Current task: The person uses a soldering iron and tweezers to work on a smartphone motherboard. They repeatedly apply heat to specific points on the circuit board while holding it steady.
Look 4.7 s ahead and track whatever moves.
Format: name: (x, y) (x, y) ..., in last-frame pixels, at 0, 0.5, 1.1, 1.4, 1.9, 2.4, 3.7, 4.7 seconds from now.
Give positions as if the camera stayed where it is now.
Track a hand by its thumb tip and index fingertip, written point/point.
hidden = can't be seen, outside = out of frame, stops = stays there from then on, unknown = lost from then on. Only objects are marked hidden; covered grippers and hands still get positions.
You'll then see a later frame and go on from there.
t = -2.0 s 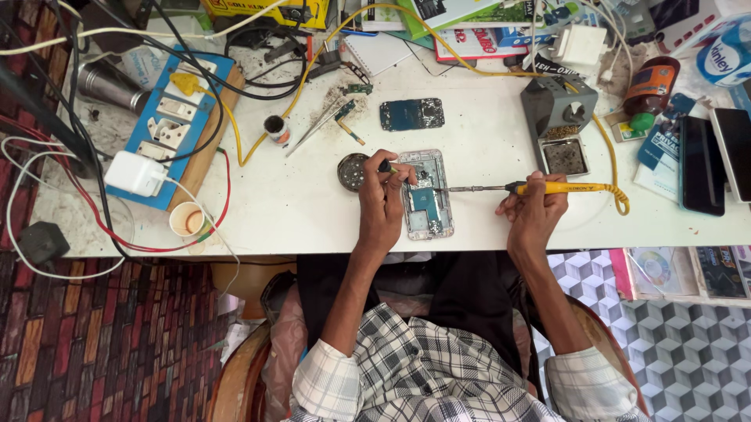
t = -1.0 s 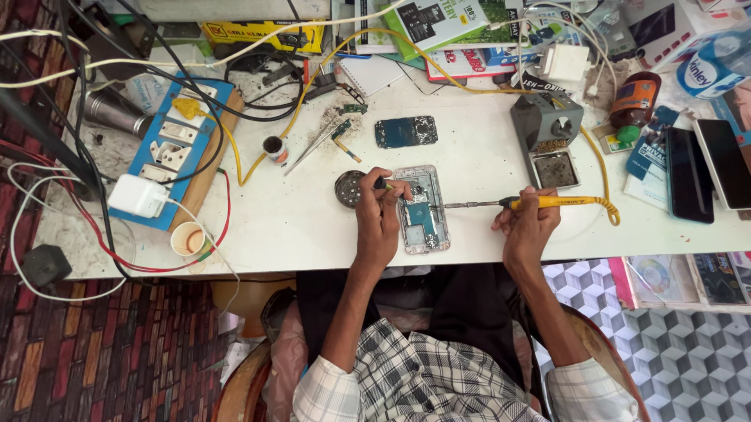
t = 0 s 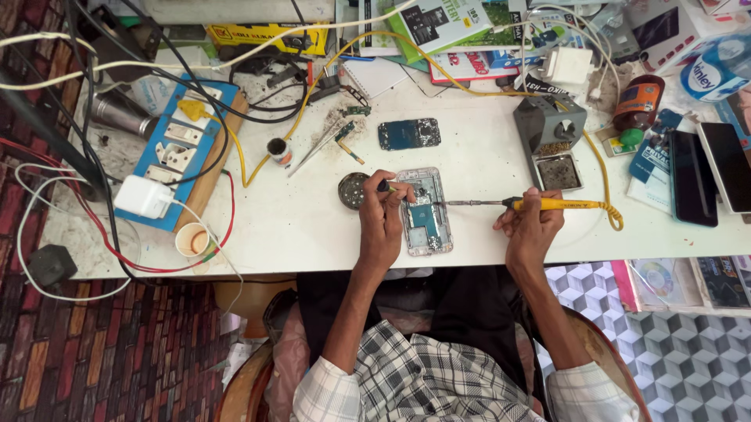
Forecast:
yellow soldering iron: (518, 204) (518, 205) (528, 203) (529, 200) (539, 195) (536, 202) (524, 200) (514, 205)
right hand: (535, 188)/(533, 203) (532, 188)/(530, 203) (553, 197)/(537, 197) (552, 193)/(537, 195) (561, 189)/(547, 190) (558, 189)/(546, 199) (545, 186)/(533, 195) (533, 190)/(523, 202)

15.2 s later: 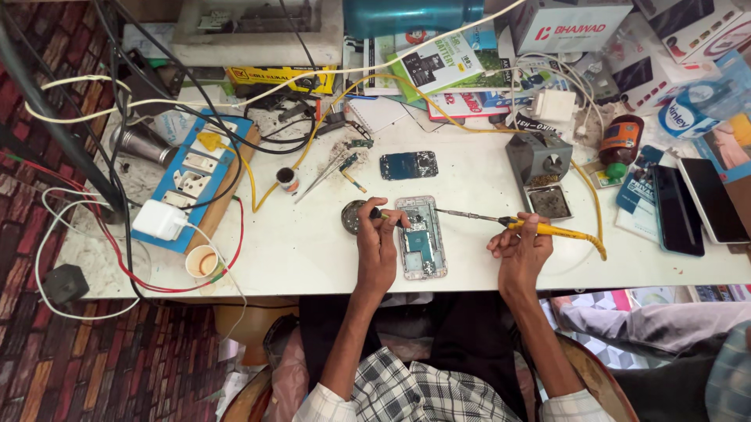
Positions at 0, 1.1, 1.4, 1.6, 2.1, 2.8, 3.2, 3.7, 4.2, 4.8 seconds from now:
yellow soldering iron: (515, 224) (504, 226) (503, 227) (502, 226) (500, 221) (508, 229) stops
right hand: (537, 215)/(519, 217) (521, 216)/(508, 222) (518, 215)/(508, 222) (515, 215)/(506, 222) (511, 209)/(500, 221) (526, 217)/(512, 225) (524, 223)/(514, 228) stops

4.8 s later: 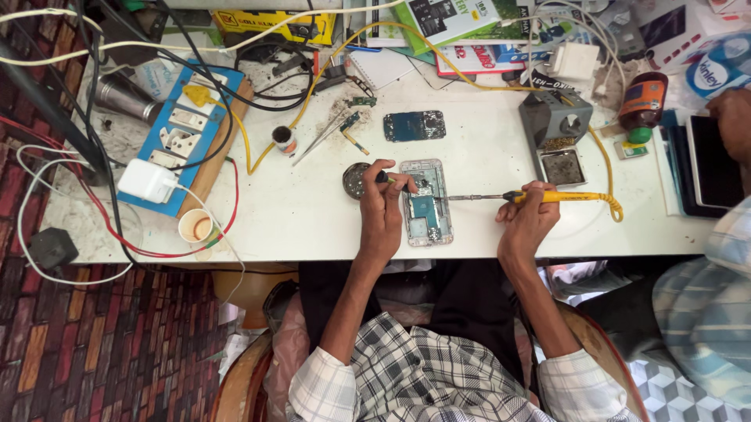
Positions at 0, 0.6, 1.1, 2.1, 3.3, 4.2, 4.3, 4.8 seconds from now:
right hand: (536, 185)/(528, 191) (553, 183)/(533, 184) (543, 180)/(535, 179) (538, 173)/(527, 189) (534, 171)/(523, 186) stops

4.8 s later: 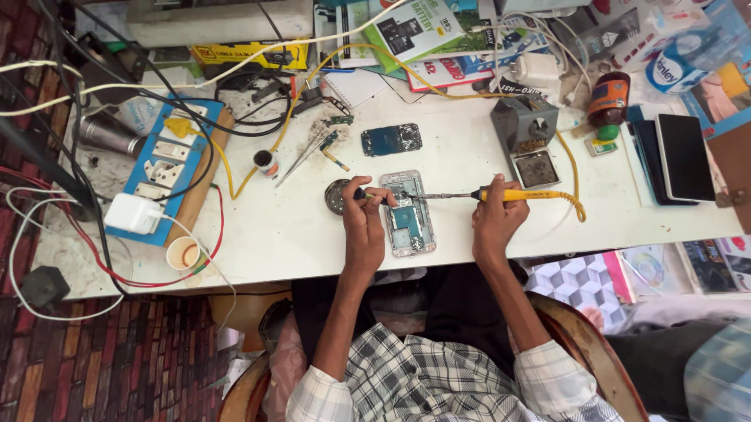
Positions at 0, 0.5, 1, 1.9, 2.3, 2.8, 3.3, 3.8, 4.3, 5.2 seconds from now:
yellow soldering iron: (486, 195) (486, 200) (486, 201) (494, 200) (495, 200) (501, 196) (517, 197) (501, 204) stops
right hand: (501, 176)/(494, 199) (500, 180)/(492, 199) (494, 185)/(494, 199) (508, 184)/(501, 201) (507, 185)/(501, 201) (515, 184)/(505, 195) (537, 179)/(518, 191) (516, 187)/(504, 197) (511, 186)/(497, 196) (507, 187)/(496, 199)

